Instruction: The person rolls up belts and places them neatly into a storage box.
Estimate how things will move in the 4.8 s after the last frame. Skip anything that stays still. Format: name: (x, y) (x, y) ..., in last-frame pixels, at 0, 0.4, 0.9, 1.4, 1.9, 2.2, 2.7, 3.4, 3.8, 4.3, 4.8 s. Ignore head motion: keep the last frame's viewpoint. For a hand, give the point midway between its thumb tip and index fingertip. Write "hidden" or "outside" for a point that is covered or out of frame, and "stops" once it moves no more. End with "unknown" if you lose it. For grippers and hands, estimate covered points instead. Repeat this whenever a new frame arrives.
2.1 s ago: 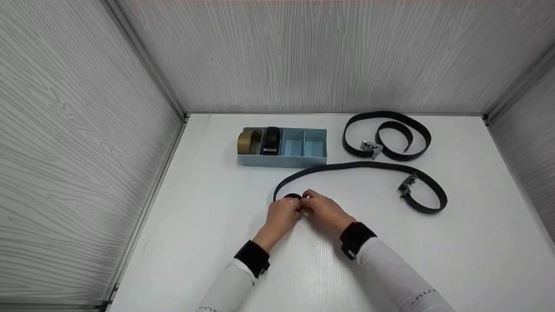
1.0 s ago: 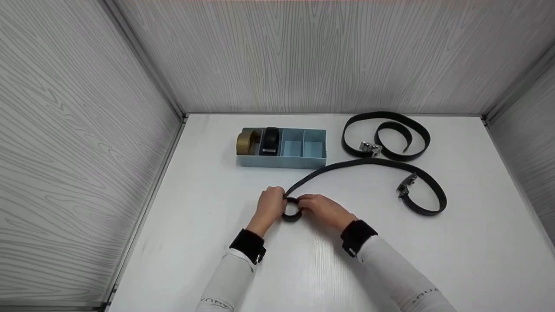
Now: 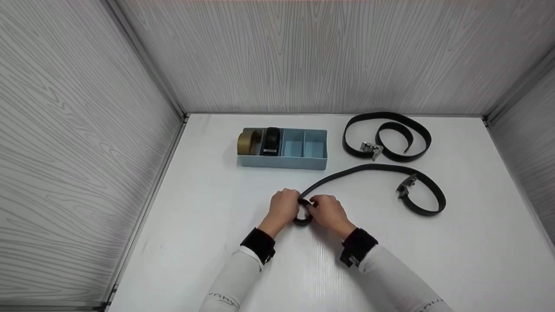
left hand: (293, 198) (295, 201) (300, 200) (305, 196) (306, 196) (309, 197) (310, 195) (312, 197) stops
right hand: (305, 201) (309, 206) (315, 203) (320, 202) (322, 204) (323, 204) (327, 206) (329, 208) (327, 207) (331, 207) (334, 206)

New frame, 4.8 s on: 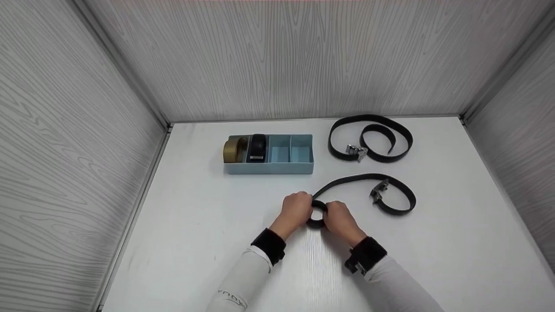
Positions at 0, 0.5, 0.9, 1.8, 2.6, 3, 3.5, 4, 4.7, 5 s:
black belt with dark metal buckle: (349, 179) (347, 179) (344, 180) (336, 180) (331, 181) (335, 177) (335, 174) (328, 175) (326, 179) (326, 180)
right hand: (322, 210) (323, 211) (320, 208) (317, 205) (327, 195) (368, 193) (392, 192) (329, 200) (316, 203) (321, 206)

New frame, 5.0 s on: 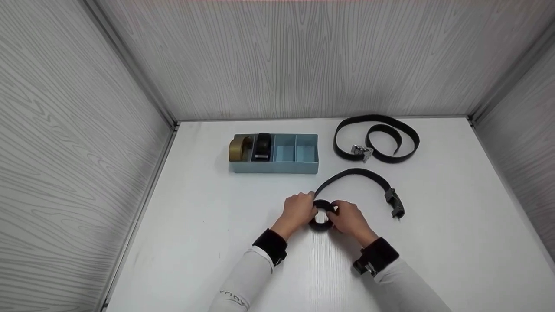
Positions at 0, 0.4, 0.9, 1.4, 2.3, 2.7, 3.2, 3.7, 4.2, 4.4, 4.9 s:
black belt with dark metal buckle: (330, 180) (329, 182) (330, 182) (329, 185) (326, 190) (327, 201) (326, 205) stops

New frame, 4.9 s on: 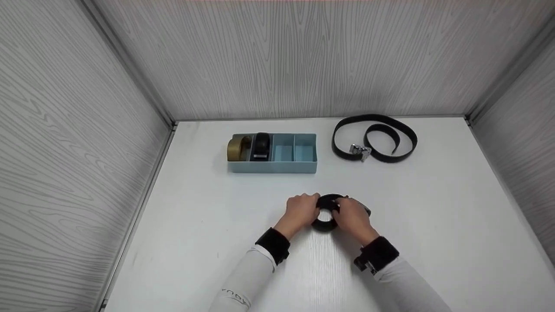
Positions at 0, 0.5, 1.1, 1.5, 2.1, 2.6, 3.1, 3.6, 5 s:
black belt with dark metal buckle: (327, 207) (327, 208) (327, 208) (327, 209) (327, 207) (327, 195) (315, 197) (298, 188) (289, 142)
left hand: (313, 201) (313, 204) (313, 203) (314, 204) (321, 194) (320, 189) (308, 190) (290, 179) (285, 141)
right hand: (331, 204) (328, 201) (331, 205) (331, 208) (333, 198) (331, 184) (319, 192) (317, 166) (316, 178)

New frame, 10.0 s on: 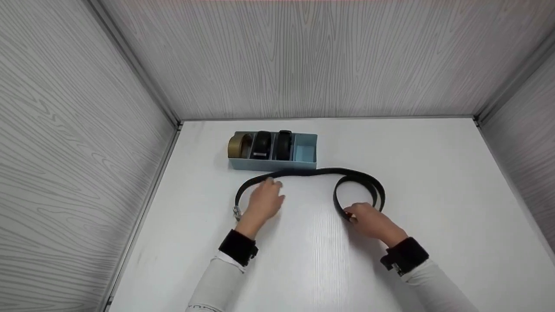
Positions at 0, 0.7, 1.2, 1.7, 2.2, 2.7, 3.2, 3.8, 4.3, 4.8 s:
black belt with shiny silver buckle: (330, 172) (327, 174) (322, 176) (320, 175) (320, 175) (321, 176) (327, 173) (350, 167) (365, 161) (367, 160)
left hand: (278, 187) (319, 209) (305, 199) (318, 204) (326, 204) (320, 203) (316, 212) (312, 213) (307, 212) (313, 217)
right hand: (345, 214) (343, 208) (352, 203) (344, 210) (344, 213) (342, 222) (362, 214) (390, 200) (396, 193) (396, 193)

